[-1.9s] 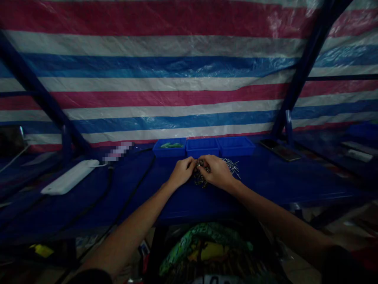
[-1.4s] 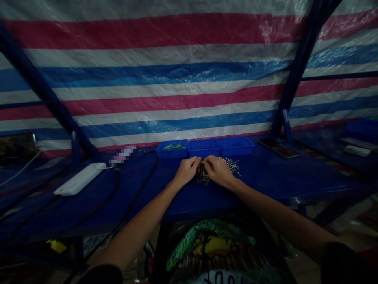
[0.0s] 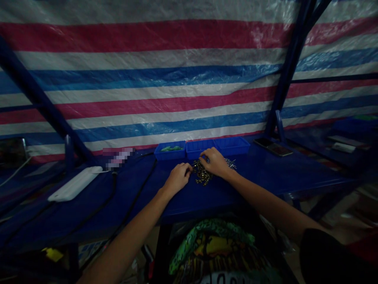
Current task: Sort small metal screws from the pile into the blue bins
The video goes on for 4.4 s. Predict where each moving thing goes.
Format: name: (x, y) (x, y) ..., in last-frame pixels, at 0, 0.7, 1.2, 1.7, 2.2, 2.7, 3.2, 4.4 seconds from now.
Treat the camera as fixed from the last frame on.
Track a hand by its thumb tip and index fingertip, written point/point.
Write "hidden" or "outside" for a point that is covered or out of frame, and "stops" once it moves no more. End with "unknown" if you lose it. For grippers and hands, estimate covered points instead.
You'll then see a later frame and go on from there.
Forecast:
small metal screw: hidden (193, 165) (210, 145) hidden hidden hidden hidden hidden
small metal screw: hidden hidden hidden hidden (191, 163) (195, 158) (208, 140) hidden
left hand: (189, 173)/(192, 172) (191, 167)/(192, 165) (197, 174)/(199, 169) (192, 170)/(194, 168) (191, 163)/(190, 160) (190, 163)/(191, 161) (195, 172)/(195, 172) (190, 168)/(191, 171)
right hand: (201, 159)/(201, 158) (196, 168)/(194, 167) (210, 146)/(210, 145) (199, 158)/(200, 156) (194, 167)/(193, 166) (198, 159)/(198, 159) (209, 140)/(211, 140) (196, 169)/(194, 167)

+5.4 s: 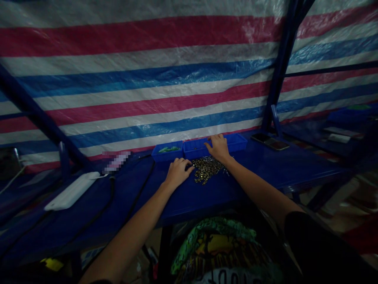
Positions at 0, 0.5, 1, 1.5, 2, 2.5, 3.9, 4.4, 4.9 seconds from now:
small metal screw: hidden (189, 164) (190, 162) (191, 161) (203, 143) hidden hidden hidden hidden
small metal screw: hidden hidden hidden hidden hidden hidden (203, 166) (206, 155) hidden
left hand: (193, 166)/(192, 164) (189, 166)/(190, 167) (190, 164)/(192, 166) (190, 163)/(192, 165) (195, 169)/(196, 167) (194, 172)/(197, 171) (194, 165)/(194, 172) (196, 166)/(198, 168) (203, 176)/(200, 175)
right hand: (206, 142)/(208, 139) (194, 166)/(190, 164) (194, 163)/(190, 162) (195, 162)/(190, 160) (204, 145)/(204, 142) (221, 155)/(220, 154) (206, 168)/(206, 169) (213, 156)/(212, 156) (220, 149)/(220, 148)

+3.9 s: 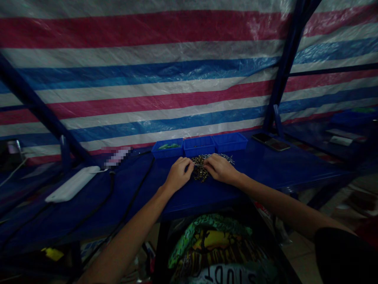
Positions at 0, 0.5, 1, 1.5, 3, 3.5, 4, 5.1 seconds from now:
small metal screw: (203, 164) (206, 154) hidden hidden hidden hidden hidden hidden
left hand: (193, 163)/(193, 170) (195, 164)/(197, 166) (202, 174)/(199, 173) (194, 169)/(196, 170) (194, 173)/(194, 174) (192, 166)/(190, 171) (191, 180)/(191, 181) (187, 167)/(190, 166)
right hand: (205, 167)/(205, 167) (213, 154)/(212, 155) (219, 148)/(220, 147) (206, 169)/(207, 167) (200, 175)/(200, 172) (203, 166)/(203, 163) (200, 150)/(202, 142) (205, 144)/(205, 143)

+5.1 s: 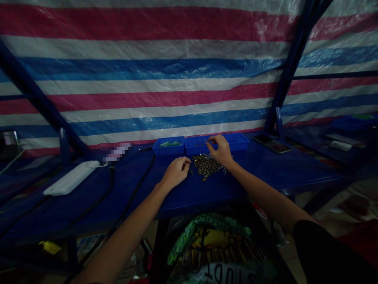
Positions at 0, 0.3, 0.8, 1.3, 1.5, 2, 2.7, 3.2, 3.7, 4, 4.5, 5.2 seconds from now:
small metal screw: hidden hidden hidden hidden hidden hidden hidden (190, 159) (203, 143) (206, 140) hidden hidden
small metal screw: hidden hidden hidden hidden hidden hidden hidden hidden hidden hidden (190, 159) (207, 138)
left hand: (188, 165)/(192, 164) (191, 174)/(196, 171) (197, 172)/(195, 171) (191, 161)/(187, 158) (191, 161)/(187, 157) (192, 163)/(192, 157) (195, 170)/(197, 168) (188, 161)/(190, 160) (194, 169)/(200, 165) (196, 171)/(198, 170) (189, 161)/(189, 162) (197, 172)/(202, 168)
right hand: (208, 143)/(208, 141) (210, 135)/(210, 133) (196, 153)/(197, 152) (195, 162)/(189, 159) (194, 163)/(191, 160) (196, 153)/(194, 153) (204, 145)/(205, 142) (194, 162)/(193, 160) (205, 143)/(205, 143) (206, 143)/(205, 140) (194, 162)/(192, 161) (209, 139)/(209, 139)

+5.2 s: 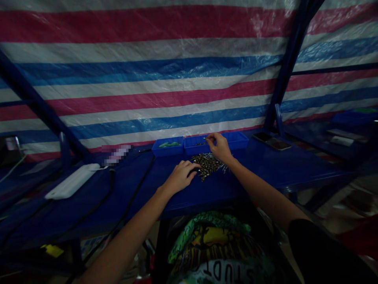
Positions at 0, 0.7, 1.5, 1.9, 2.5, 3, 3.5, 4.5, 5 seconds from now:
small metal screw: hidden (188, 163) (191, 162) (204, 142) (207, 141) hidden hidden hidden hidden
left hand: (196, 172)/(201, 168) (190, 168)/(189, 167) (190, 165)/(189, 164) (194, 169)/(196, 163) (197, 172)/(202, 167) (194, 171)/(196, 169) (194, 170)/(194, 169) (189, 163)/(189, 162) (189, 163)/(189, 163)
right hand: (207, 139)/(207, 139) (193, 163)/(191, 164) (195, 163)/(193, 163) (205, 143)/(204, 143) (208, 142)/(209, 142) (208, 142)/(208, 143) (203, 145)/(203, 147) (196, 161)/(194, 161) (195, 161)/(194, 162)

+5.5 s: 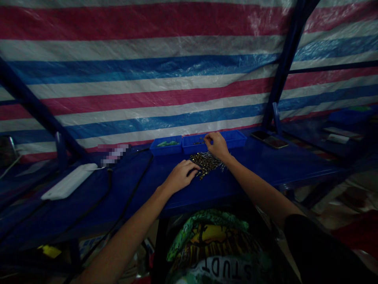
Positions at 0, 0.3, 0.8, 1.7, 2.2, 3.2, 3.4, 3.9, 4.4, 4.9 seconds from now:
small metal screw: hidden hidden hidden hidden hidden hidden (190, 159) (190, 160) (189, 159) (201, 141)
left hand: (197, 171)/(201, 171) (198, 173)/(198, 174) (186, 159)/(188, 160) (185, 155)/(186, 157) (183, 155)/(185, 158) (197, 169)/(195, 169) (188, 162)/(187, 160) (188, 161)/(187, 159) (188, 161)/(187, 162) (201, 175)/(196, 172)
right hand: (205, 139)/(204, 140) (203, 141)/(204, 141) (190, 159)/(189, 160) (186, 155)/(186, 158) (187, 159)/(186, 158) (202, 144)/(203, 144) (193, 159)/(192, 159) (193, 161)/(192, 160) (192, 160)/(191, 161) (203, 141)/(203, 141)

